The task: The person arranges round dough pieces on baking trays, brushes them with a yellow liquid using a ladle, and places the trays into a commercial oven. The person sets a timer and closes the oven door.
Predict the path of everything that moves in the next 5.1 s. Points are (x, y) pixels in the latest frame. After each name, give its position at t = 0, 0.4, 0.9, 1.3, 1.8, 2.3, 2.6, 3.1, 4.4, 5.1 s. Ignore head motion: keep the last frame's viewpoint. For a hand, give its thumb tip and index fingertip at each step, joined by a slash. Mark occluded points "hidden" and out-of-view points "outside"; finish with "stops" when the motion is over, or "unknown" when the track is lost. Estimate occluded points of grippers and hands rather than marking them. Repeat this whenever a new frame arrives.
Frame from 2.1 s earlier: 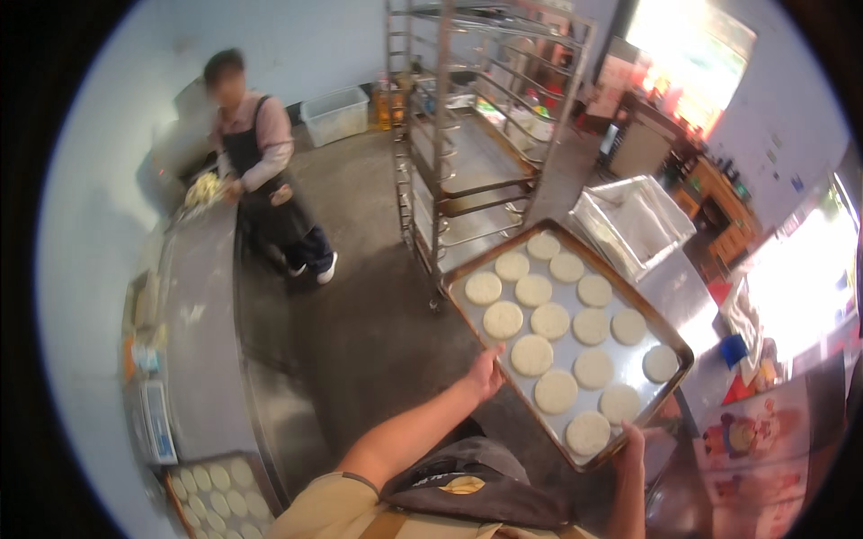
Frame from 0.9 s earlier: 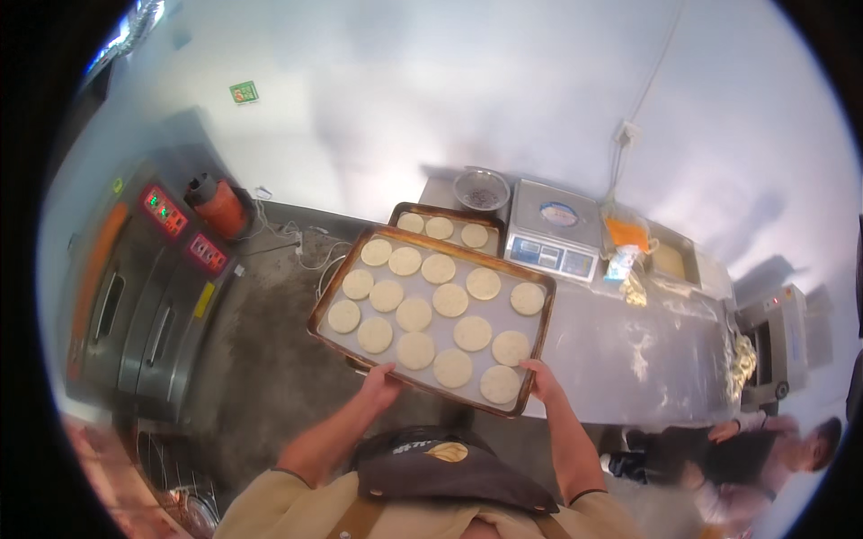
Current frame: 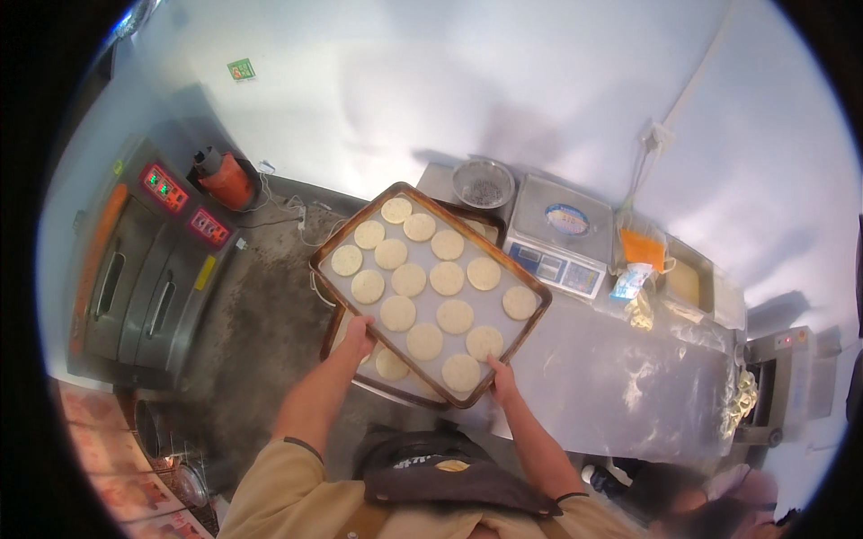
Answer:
baking tray of dough rounds: (430, 292) (431, 285) (444, 282) (444, 286) (438, 292) (414, 272) stops
baking tray of dough rounds: (388, 364) (388, 364) (393, 360) (392, 363) (387, 368) (367, 343) stops
round steel pot lid: (186, 485) (186, 485) (186, 485) (186, 485) (186, 485) (186, 485) (186, 485) (186, 485) (183, 483) (195, 511)
rectangular wire rack: hidden hidden hidden hidden hidden hidden hidden (131, 400) (196, 469) (180, 480)
left hand: (372, 317)/(374, 312) (377, 308)/(382, 304) (339, 361)/(345, 358) (343, 362)/(344, 353) (336, 372)/(337, 360) (322, 369)/(327, 362) (276, 316)/(294, 328) (214, 349)/(203, 332) (202, 489)/(200, 490) (211, 523)/(212, 525)
right hand: (489, 353)/(486, 349) (497, 345)/(495, 345) (506, 372)/(503, 376) (491, 379)/(497, 382) (497, 381)/(501, 383) (401, 363)/(410, 350) (259, 317)/(263, 300) (203, 317)/(196, 331) (204, 435)/(210, 434) (187, 462)/(195, 467)

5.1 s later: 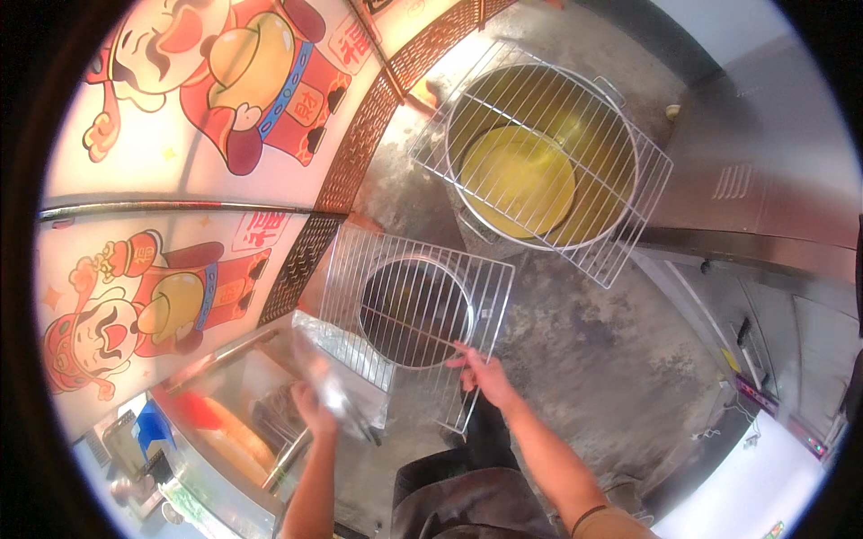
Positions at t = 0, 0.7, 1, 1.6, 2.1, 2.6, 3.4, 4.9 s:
round steel pot lid: (337, 393) (346, 451) (344, 435) (354, 460) (378, 517) (406, 519) (456, 503) (625, 486)
rectangular wire rack: (411, 321) (549, 195) (558, 173) stops
steel pot with rim clasps: (415, 313) (415, 313) (415, 313) (422, 309) (471, 340) (528, 411) (567, 503) (584, 527)
left hand: (321, 393)/(314, 384) (340, 437)/(338, 436) (333, 434)/(330, 430) (344, 458)/(345, 462) (350, 480)/(349, 487) (362, 485)/(361, 490) (458, 501)/(453, 504) (634, 481)/(629, 485)
right hand: (473, 348)/(457, 348) (613, 258)/(588, 248) (564, 296)/(561, 297) (471, 320)/(485, 311) (495, 381)/(505, 379) (531, 446)/(530, 445) (568, 512)/(565, 511) outside

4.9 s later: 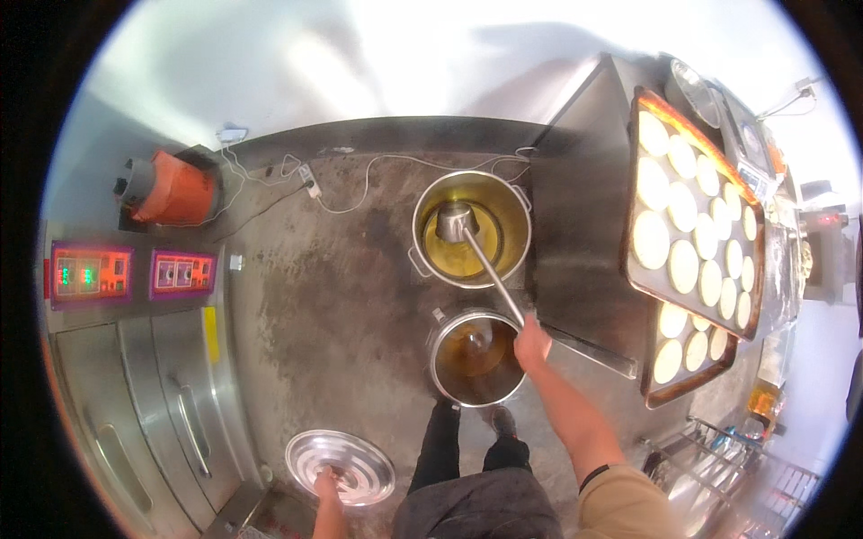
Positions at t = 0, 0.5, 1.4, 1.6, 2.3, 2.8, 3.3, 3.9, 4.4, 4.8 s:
round steel pot lid: (340, 466) (348, 451) (377, 490) (380, 497) (380, 508) (381, 504) (378, 502) (378, 519) (384, 522) (378, 509)
long-handled steel ladle: (485, 263) (500, 295) (513, 357) (517, 391) (495, 372) (478, 371) (483, 382) (515, 411) (553, 442) (557, 465)
left hand: (327, 466)/(332, 472) (337, 449)/(344, 456) (364, 488)/(369, 494) (367, 496)/(373, 499) (367, 506)/(373, 511) (368, 503)/(375, 509) (368, 502)/(372, 503) (368, 518)/(371, 518) (379, 517)/(383, 514) (372, 502)/(378, 499)
right hand: (524, 332)/(526, 324) (523, 376)/(530, 379) (534, 440)/(537, 438) (546, 459)/(555, 455) (498, 415)/(505, 411) (489, 416)/(498, 417) (505, 436)/(510, 431) (541, 471)/(545, 466) (575, 507)/(583, 504) (576, 530)/(585, 526)

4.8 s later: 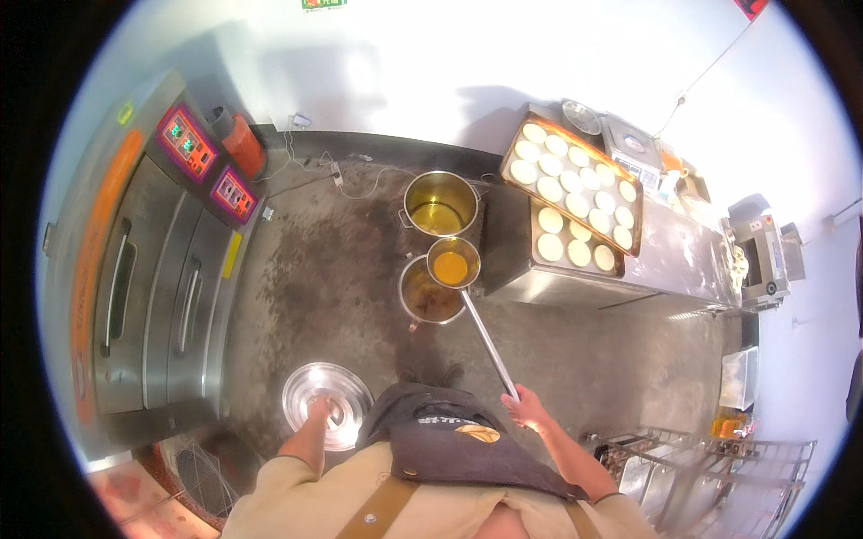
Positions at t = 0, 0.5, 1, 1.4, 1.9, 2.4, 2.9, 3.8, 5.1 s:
round steel pot lid: (328, 406) (320, 396) (331, 389) (346, 378) (371, 381) (379, 404) (379, 407) (367, 416) (311, 488)
long-handled steel ladle: (479, 321) (476, 317) (498, 313) (577, 272) (643, 216) (643, 199) (639, 195) (634, 200) (451, 313)
left hand: (326, 393)/(331, 397) (324, 385)/(327, 383) (334, 378)/(335, 379) (349, 364)/(350, 367) (368, 368)/(371, 371) (376, 390)/(381, 393) (379, 396)/(381, 394) (366, 409)/(370, 408) (306, 481)/(310, 485)
right hand: (501, 396)/(511, 400) (506, 395)/(513, 400) (538, 399)/(546, 404) (626, 358)/(633, 365) (669, 278)/(672, 285) (661, 253)/(663, 259) (655, 250)/(660, 256) (641, 272)/(645, 275) (461, 351)/(468, 355)

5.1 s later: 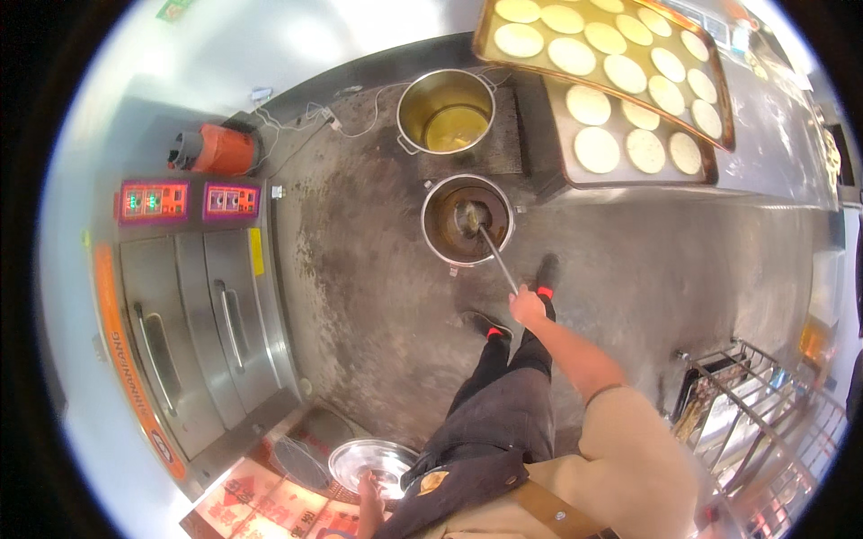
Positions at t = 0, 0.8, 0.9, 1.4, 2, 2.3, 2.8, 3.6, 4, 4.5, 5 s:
round steel pot lid: (374, 472) (396, 488) (395, 487) (383, 445) (396, 426) (405, 420) (411, 377) (395, 380) (386, 380) (370, 392) (369, 408)
long-handled steel ladle: (492, 248) (491, 237) (491, 239) (498, 271) (512, 258) (517, 247) (595, 159) (702, 93) (705, 104) (719, 114) (604, 163)
left hand: (367, 467)/(372, 468) (388, 484)/(400, 484) (387, 482)/(399, 482) (374, 441)/(380, 439) (382, 416)/(394, 416) (389, 407)/(402, 405) (395, 363)/(411, 365) (378, 362)/(392, 365) (371, 363)/(384, 369) (360, 380)/(372, 381) (357, 396)/(372, 400)
right hand: (512, 295)/(522, 296) (495, 278)/(500, 288) (496, 283)/(502, 292) (529, 342)/(537, 348) (586, 337)/(590, 339) (608, 325)/(613, 329) (759, 279)/(744, 284) (766, 193)/(769, 199) (762, 213)/(768, 217) (764, 231)/(752, 234) (695, 332)/(668, 330)

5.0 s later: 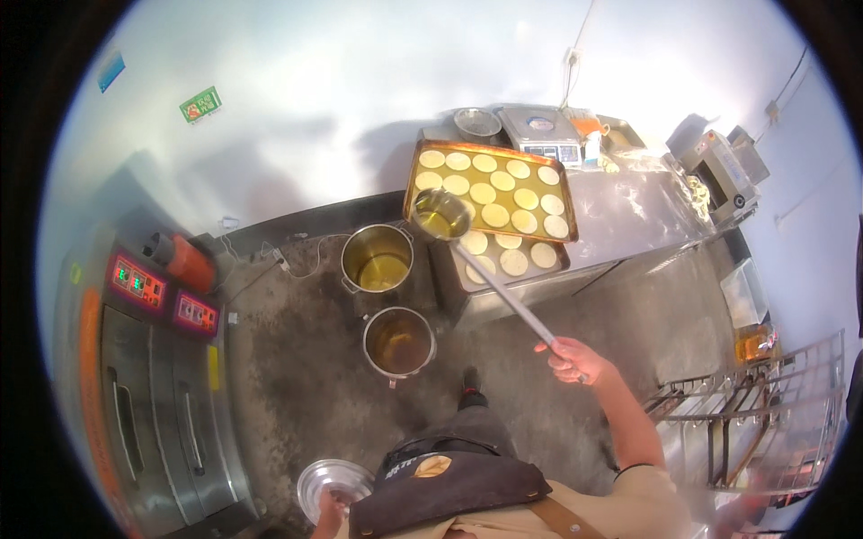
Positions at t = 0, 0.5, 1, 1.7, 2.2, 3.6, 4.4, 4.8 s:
round steel pot lid: (337, 493) (359, 518) outside outside hidden hidden hidden hidden
steel pot with rim clasps: (398, 342) (398, 342) (398, 342) (398, 342) (398, 342) (398, 341) (401, 338) (406, 322)
long-handled steel ladle: (489, 278) (440, 352) (404, 332) (404, 332) (404, 332) (436, 373) (436, 371) (435, 361)
left hand: (326, 482)/(339, 486) (341, 511)/(354, 516) outside outside outside (397, 386)/(393, 389) (401, 385)/(405, 390) (401, 366)/(401, 377)
right hand: (555, 342)/(540, 350) (468, 377)/(476, 382) (441, 356)/(445, 354) (454, 355)/(462, 355) (459, 359)/(464, 356) (440, 380)/(443, 386) (444, 375)/(446, 382) (439, 366)/(442, 372)

